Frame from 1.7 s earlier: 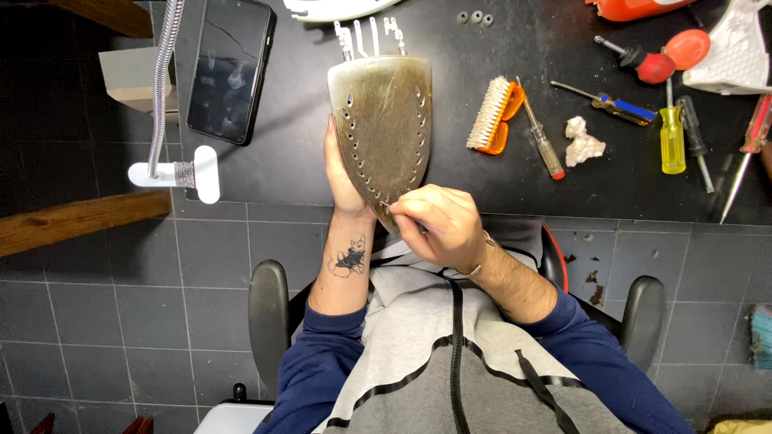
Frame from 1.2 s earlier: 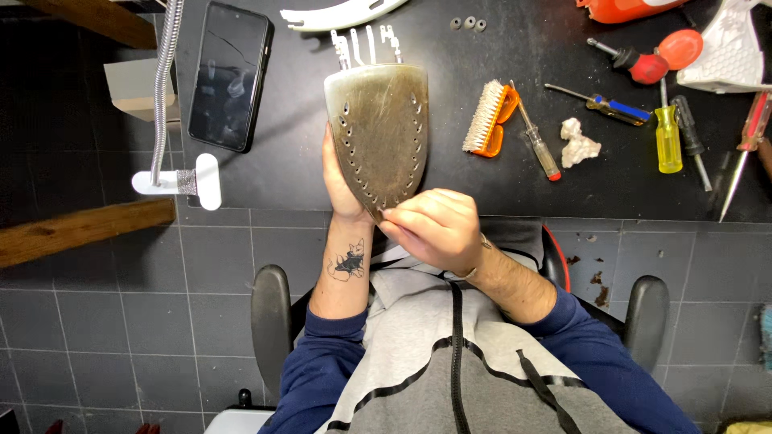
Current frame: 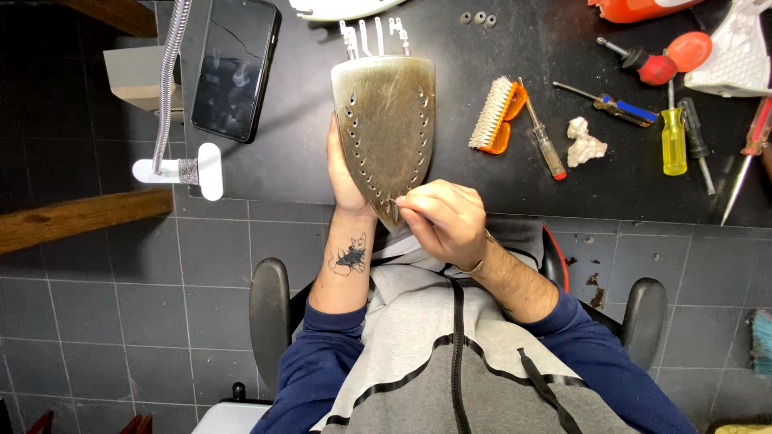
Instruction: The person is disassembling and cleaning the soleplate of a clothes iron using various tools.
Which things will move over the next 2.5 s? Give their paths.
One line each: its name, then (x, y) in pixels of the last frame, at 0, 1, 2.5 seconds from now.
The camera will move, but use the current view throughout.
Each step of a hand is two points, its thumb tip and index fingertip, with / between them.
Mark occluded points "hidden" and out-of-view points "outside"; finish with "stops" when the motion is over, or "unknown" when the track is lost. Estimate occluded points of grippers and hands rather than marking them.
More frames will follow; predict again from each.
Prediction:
right hand: (403, 205)/(401, 206) (402, 210)/(400, 208) (415, 204)/(417, 203)

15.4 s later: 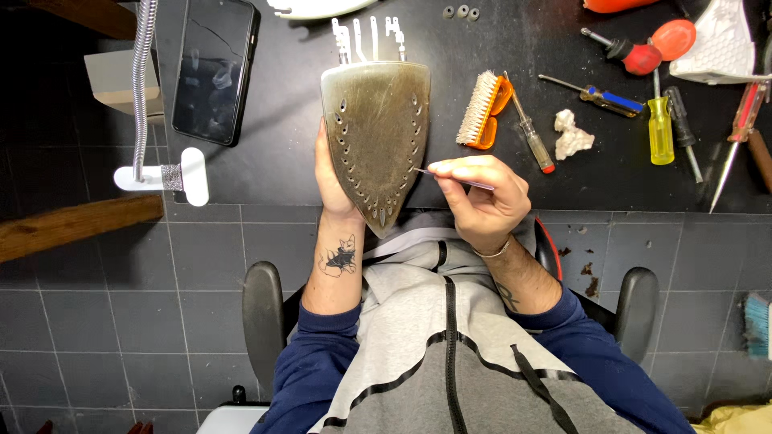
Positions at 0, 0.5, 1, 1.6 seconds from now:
thin purple-handled needle tool: (451, 178) (436, 192) (434, 189) (453, 187)
right hand: (433, 175)/(449, 176) (412, 177)/(426, 183) (413, 178)/(417, 177) (428, 182)/(443, 184)

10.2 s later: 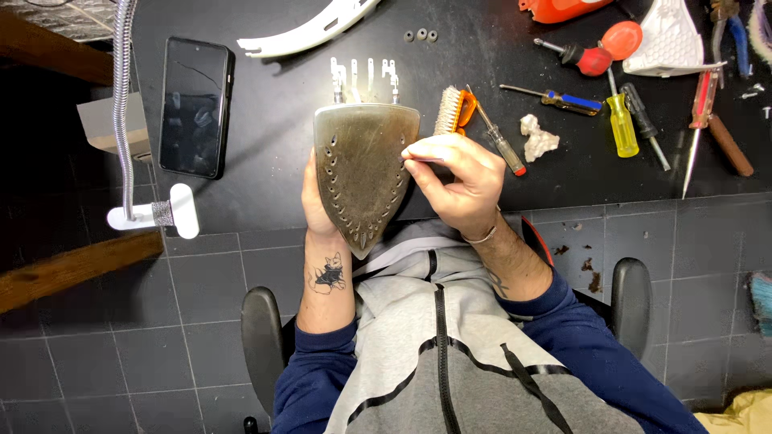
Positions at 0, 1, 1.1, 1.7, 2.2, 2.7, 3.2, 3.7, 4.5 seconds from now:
thin purple-handled needle tool: (426, 162) (439, 174) (439, 173) (433, 170) (434, 171) (439, 161) (426, 154) (462, 159) (429, 166)
right hand: (403, 157)/(408, 155) (417, 163)/(431, 171) (417, 163)/(429, 171) (408, 159)/(414, 164) (407, 159)/(416, 162) (416, 154)/(425, 152) (412, 150)/(416, 149) (442, 154)/(441, 147) (412, 154)/(409, 153)

